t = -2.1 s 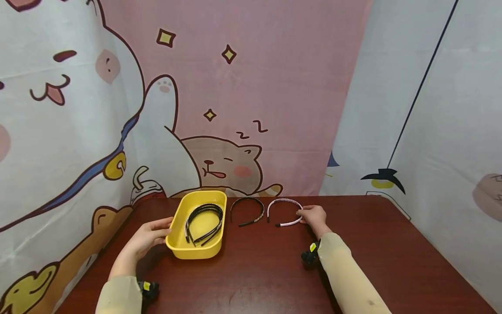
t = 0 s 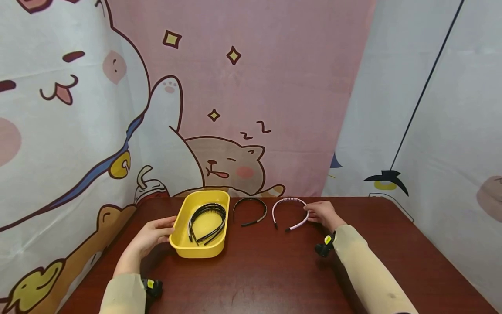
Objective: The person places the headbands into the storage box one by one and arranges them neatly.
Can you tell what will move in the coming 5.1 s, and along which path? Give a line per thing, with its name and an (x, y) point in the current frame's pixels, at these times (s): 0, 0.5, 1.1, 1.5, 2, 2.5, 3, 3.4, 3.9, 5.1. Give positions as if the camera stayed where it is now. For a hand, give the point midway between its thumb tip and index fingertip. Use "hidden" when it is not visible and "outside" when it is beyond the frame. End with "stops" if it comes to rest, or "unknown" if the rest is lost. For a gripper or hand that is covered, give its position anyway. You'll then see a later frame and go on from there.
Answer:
pale pink toothed headband: (290, 214) (292, 207) (287, 202) (285, 200) (282, 197) (293, 210) (292, 212) (291, 214) (292, 219) (273, 205)
right hand: (311, 209) (312, 203) (308, 197) (307, 194) (304, 191) (299, 192) (297, 193) (297, 195) (300, 201) (293, 194)

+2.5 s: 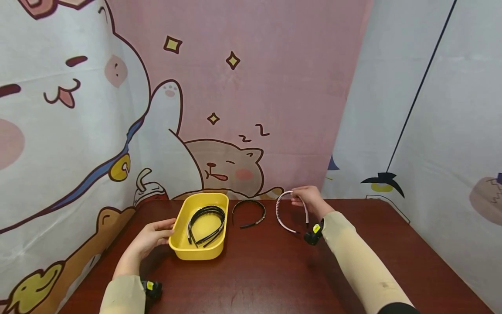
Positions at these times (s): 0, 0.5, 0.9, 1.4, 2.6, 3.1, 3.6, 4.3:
pale pink toothed headband: (292, 212) (290, 213) (289, 215) (290, 220) (272, 206) (264, 206) (261, 206) (252, 203)
right hand: (297, 193) (295, 195) (295, 197) (298, 203) (291, 196) (285, 197) (281, 196) (272, 195)

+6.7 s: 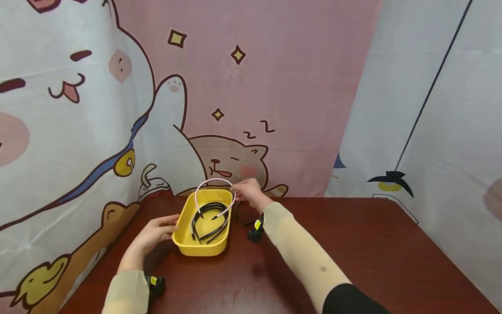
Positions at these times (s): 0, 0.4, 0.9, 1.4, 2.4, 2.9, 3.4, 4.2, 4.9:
pale pink toothed headband: (215, 198) (213, 203) (208, 206) (207, 208) (210, 219) stops
right hand: (237, 190) (233, 192) (229, 197) (230, 200) (233, 206) (238, 201) (255, 195) (276, 202) (274, 206)

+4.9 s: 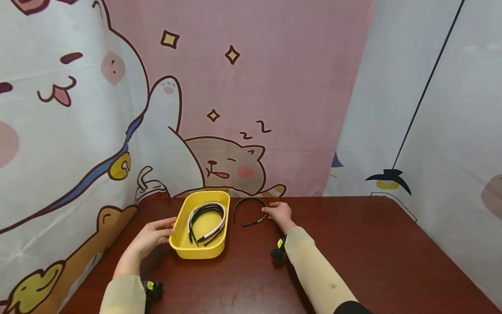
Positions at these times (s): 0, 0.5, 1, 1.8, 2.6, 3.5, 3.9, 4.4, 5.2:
thin black headband: (250, 211) (251, 211) (251, 212) (254, 213) (252, 217) (254, 215) (258, 208) (259, 202) (256, 193)
right hand: (272, 207) (270, 209) (269, 210) (273, 212) (272, 210) (274, 209) (278, 203) (280, 194) (279, 186)

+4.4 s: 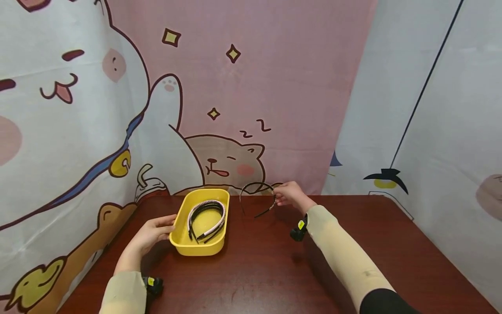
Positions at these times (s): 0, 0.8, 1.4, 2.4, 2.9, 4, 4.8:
thin black headband: (258, 200) (256, 191) (251, 189) (234, 196) (225, 197) (211, 199) (206, 205)
right hand: (279, 193) (279, 184) (275, 182) (254, 188) (247, 189) (233, 191) (229, 197)

